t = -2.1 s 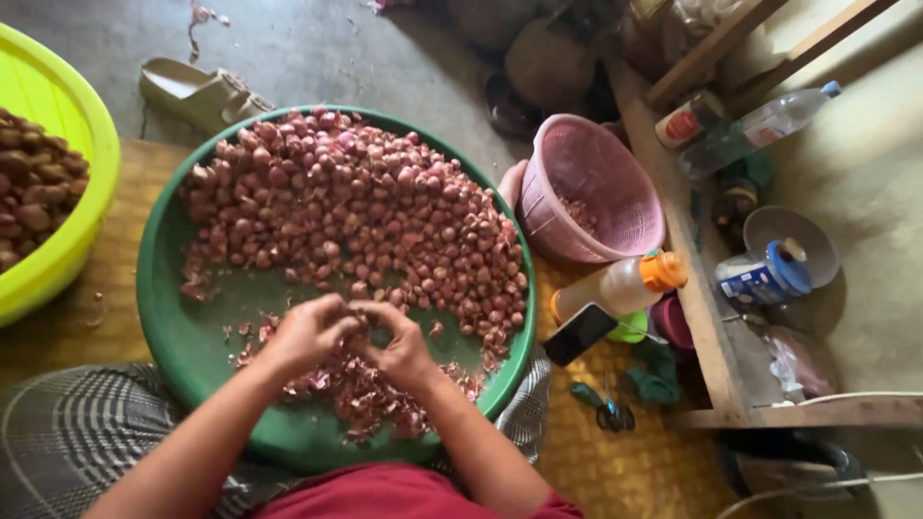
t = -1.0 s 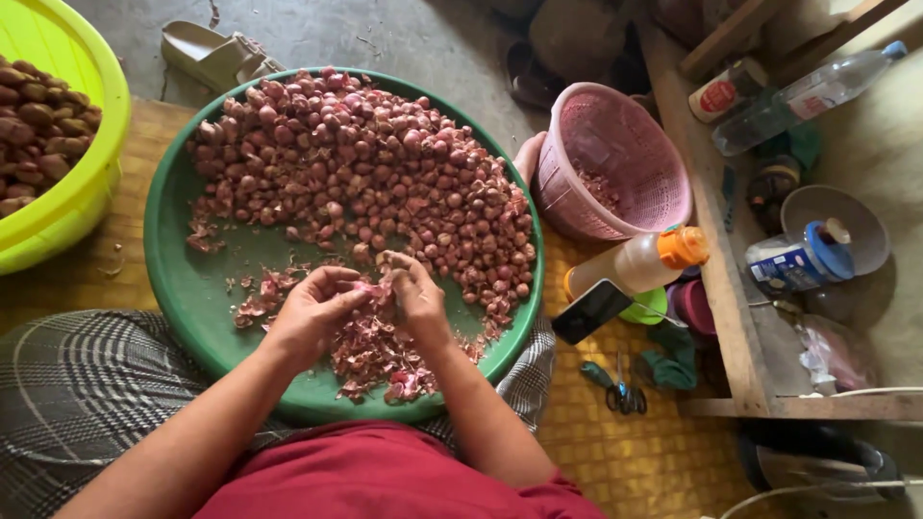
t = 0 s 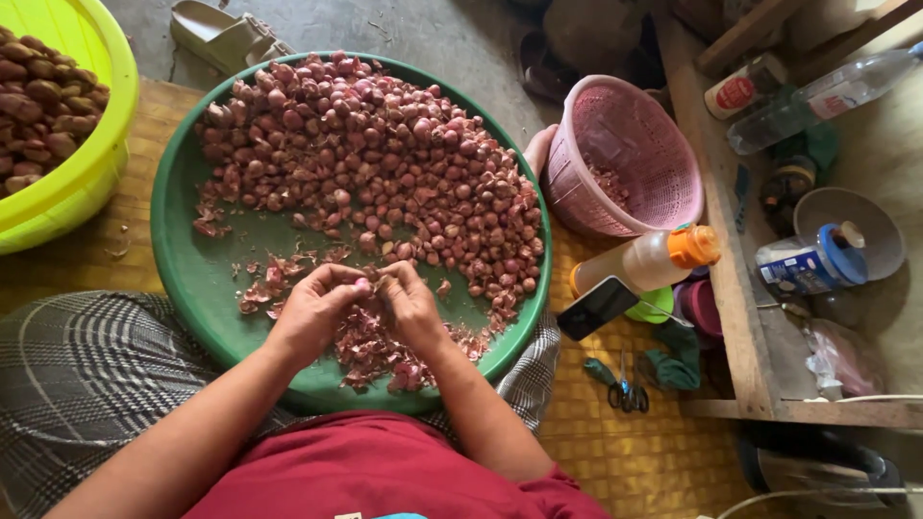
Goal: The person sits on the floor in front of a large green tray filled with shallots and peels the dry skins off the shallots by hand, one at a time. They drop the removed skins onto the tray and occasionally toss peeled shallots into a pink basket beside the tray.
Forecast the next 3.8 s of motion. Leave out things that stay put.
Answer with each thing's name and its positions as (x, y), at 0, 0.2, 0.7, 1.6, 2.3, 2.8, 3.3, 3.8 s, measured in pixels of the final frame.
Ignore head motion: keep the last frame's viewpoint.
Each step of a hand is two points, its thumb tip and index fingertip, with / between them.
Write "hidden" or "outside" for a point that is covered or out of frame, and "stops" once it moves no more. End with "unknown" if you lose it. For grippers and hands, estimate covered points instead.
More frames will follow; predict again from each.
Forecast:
small knife with teal handle: (381, 288) (372, 279) (377, 271) (381, 217) (352, 223) (381, 220) (376, 218) (349, 220)
small red shallot: hidden hidden hidden (350, 209) (340, 225) hidden hidden hidden
small red shallot: hidden hidden hidden hidden hidden (335, 178) (346, 213) (335, 206)
left hand: (366, 274)/(370, 266) (355, 271)/(364, 263) (182, 128)/(160, 94) (347, 195)/(355, 188) (346, 224)/(346, 210) (351, 177)/(348, 152) (355, 207)/(356, 199) (341, 193)/(342, 191)
right hand: (384, 273)/(375, 273) (384, 279)/(369, 263) (356, 275)/(361, 272) (364, 212)/(369, 196) (350, 226)/(344, 216) (364, 215)/(366, 200) (354, 214)/(351, 214) (348, 219)/(342, 203)

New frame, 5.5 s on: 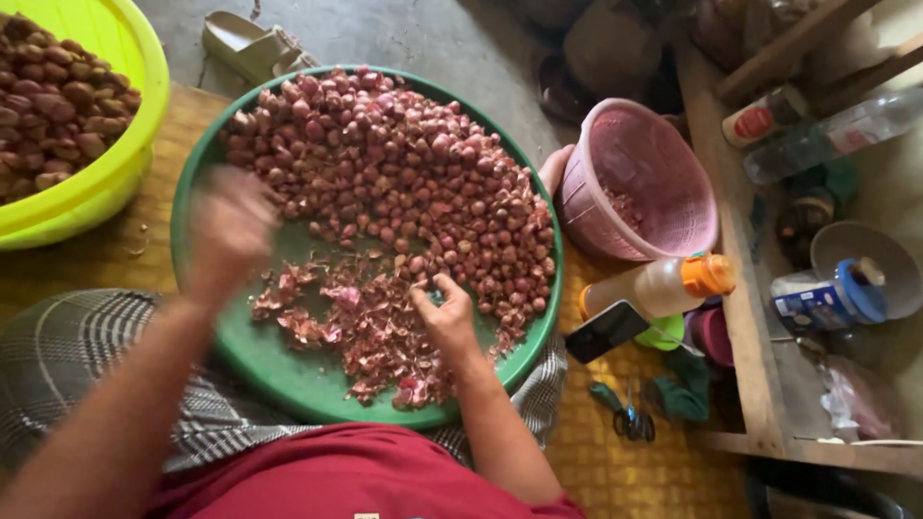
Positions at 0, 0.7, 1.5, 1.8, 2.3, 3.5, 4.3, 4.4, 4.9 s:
small red shallot: hidden hidden (369, 227) (393, 277) (396, 285) (384, 281) hidden hidden hidden
left hand: (266, 195)/(269, 175) (353, 222)/(351, 215) (377, 225)/(380, 213) (399, 268)/(402, 262) (397, 283)/(400, 275) (386, 280)/(399, 283) (269, 194)/(265, 180) (238, 172)/(223, 145) (352, 228)/(349, 224)
right hand: (410, 288)/(412, 288) (398, 288)/(399, 280) (398, 280)/(401, 268) (392, 284)/(395, 279) (396, 287)/(396, 286) (398, 298)/(408, 261) (410, 289)/(411, 270) (409, 288)/(409, 271) (399, 284)/(399, 270)

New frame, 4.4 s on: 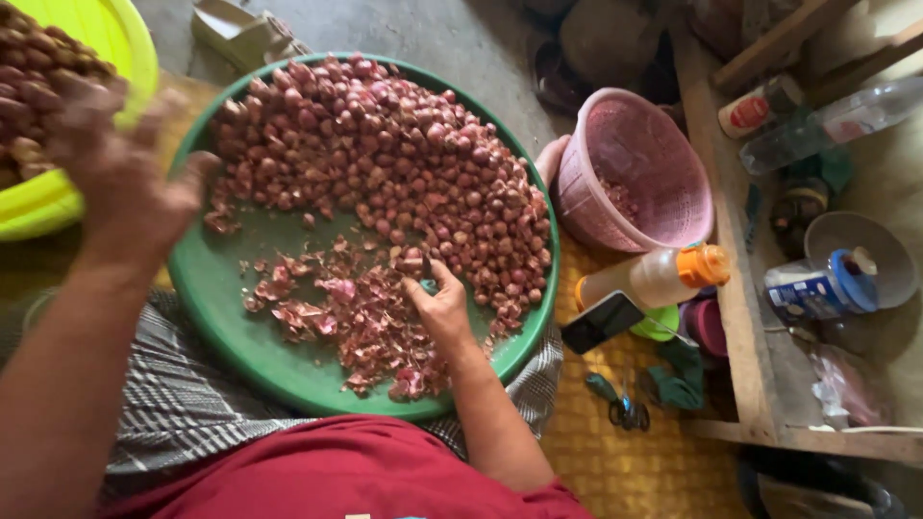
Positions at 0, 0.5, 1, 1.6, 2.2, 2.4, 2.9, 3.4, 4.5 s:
small knife with teal handle: (427, 278) (415, 278) (388, 281) (400, 293) (398, 295) (390, 289) (392, 289) (455, 292) (411, 305)
small red shallot: hidden (334, 229) (374, 273) (377, 281) (373, 280) (373, 276) (374, 278) hidden hidden
left hand: (226, 162)/(209, 134) (345, 220)/(342, 216) (376, 266)/(377, 261) (377, 279)/(381, 268) (371, 279)/(374, 259) (371, 278)/(373, 259) (368, 277)/(372, 266) (300, 225)/(291, 202) (395, 291)/(397, 286)
right hand: (404, 281)/(404, 264) (394, 277)/(394, 263) (387, 285)/(380, 265) (403, 279)/(390, 267) (399, 288)/(386, 269) (389, 293)/(379, 272) (397, 288)/(385, 270) (439, 297)/(448, 285) (415, 309)/(406, 288)

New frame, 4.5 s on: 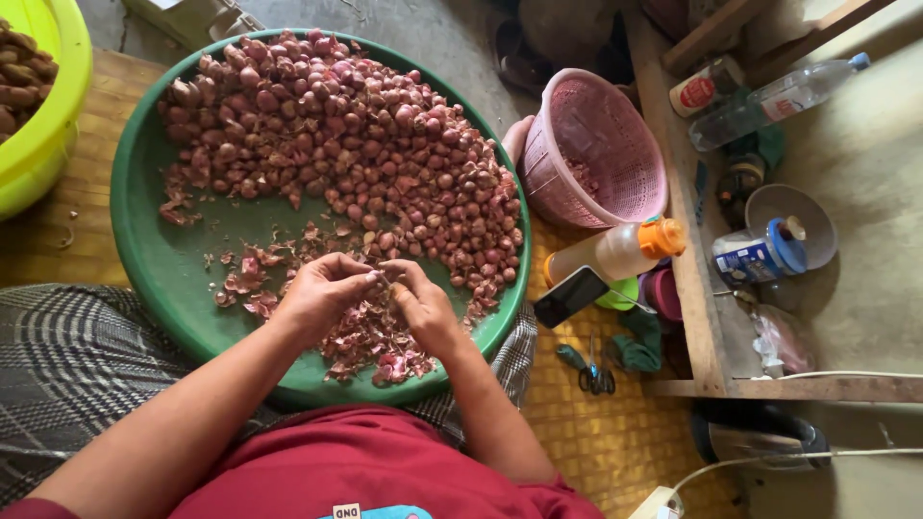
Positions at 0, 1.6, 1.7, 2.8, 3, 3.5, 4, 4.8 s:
small knife with teal handle: (391, 283) (424, 255) (434, 256) (358, 263) (353, 268) (379, 229) (371, 247) (352, 266)
small red shallot: (375, 275) (321, 239) hidden hidden hidden hidden hidden hidden
small red shallot: hidden hidden hidden hidden hidden (372, 232) (345, 245) (334, 254)
left hand: (375, 269)/(376, 263) (315, 233)/(314, 231) (235, 187)/(218, 180) (341, 258)/(340, 252) (342, 270)/(339, 263) (329, 246)/(328, 242) (338, 249)/(342, 240) (333, 249)/(335, 246)
right hand: (395, 286)/(385, 266) (400, 254)/(400, 245) (407, 255)/(411, 244) (353, 265)/(350, 247) (354, 271)/(351, 262) (375, 240)/(377, 212) (343, 245)/(346, 246) (344, 263)/(339, 249)

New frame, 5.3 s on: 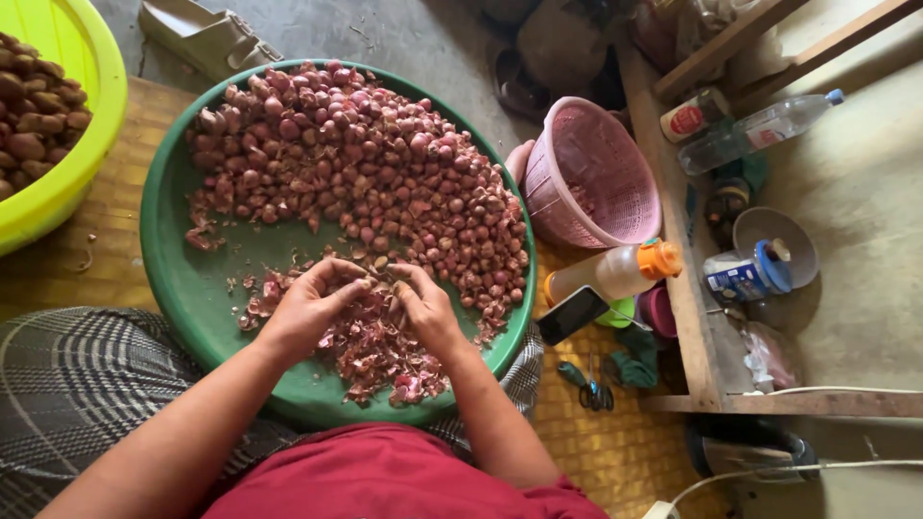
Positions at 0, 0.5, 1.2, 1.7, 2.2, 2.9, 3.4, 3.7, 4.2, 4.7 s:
small knife with teal handle: (398, 288) (406, 292) (390, 261) (425, 253) (409, 260) (385, 261) (393, 253) (366, 271) (374, 274) (361, 271)
small red shallot: (369, 281) (350, 285) hidden hidden hidden hidden hidden hidden hidden hidden
left hand: (364, 281)/(369, 272) (338, 265)/(364, 262) (224, 192)/(189, 147) (330, 240)/(358, 267) (353, 266)/(361, 273) (319, 240)/(340, 251) (337, 245)/(345, 259) (350, 259)/(358, 263) (356, 283)/(354, 281) (214, 205)/(170, 168)
right hand: (395, 287)/(387, 274) (382, 294)/(390, 265) (392, 272)/(389, 249) (399, 253)/(408, 242) (393, 263)/(399, 249) (362, 266)/(366, 258) (382, 247)/(391, 234) (352, 273)/(351, 261) (357, 276)/(361, 276) (355, 281)/(359, 262)

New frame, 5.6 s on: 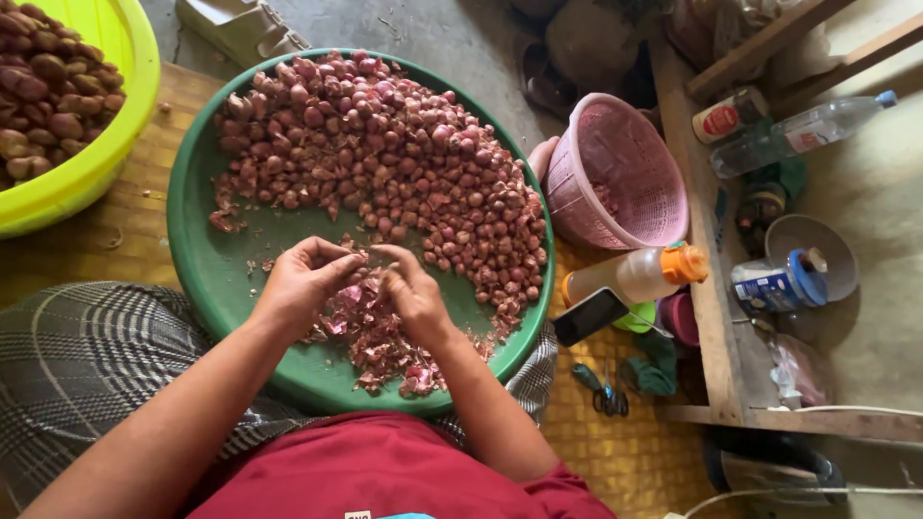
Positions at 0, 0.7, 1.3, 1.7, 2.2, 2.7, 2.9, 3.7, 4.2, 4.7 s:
small knife with teal handle: (384, 271) (393, 278) (393, 249) (379, 255) (375, 268) (374, 272) stops
small red shallot: hidden hidden (371, 243) (367, 251) (365, 256) (363, 259) (362, 262) stops
left hand: (355, 253)/(354, 250) (317, 234)/(303, 225) (363, 238)/(363, 228) (358, 246)/(361, 239) (353, 247)/(358, 242) (360, 253)/(361, 247) (363, 256)/(365, 251) (363, 266)/(363, 248) (362, 261)/(358, 249) (364, 268)/(358, 260)
right hand: (388, 272)/(377, 248) (396, 271)/(389, 266) (371, 250)/(379, 234) (381, 261)/(373, 237) (379, 268)/(369, 255) (382, 271)/(369, 253) (378, 266)/(367, 259) (383, 273)/(369, 264) (373, 273)/(366, 255) (371, 278)/(366, 269)

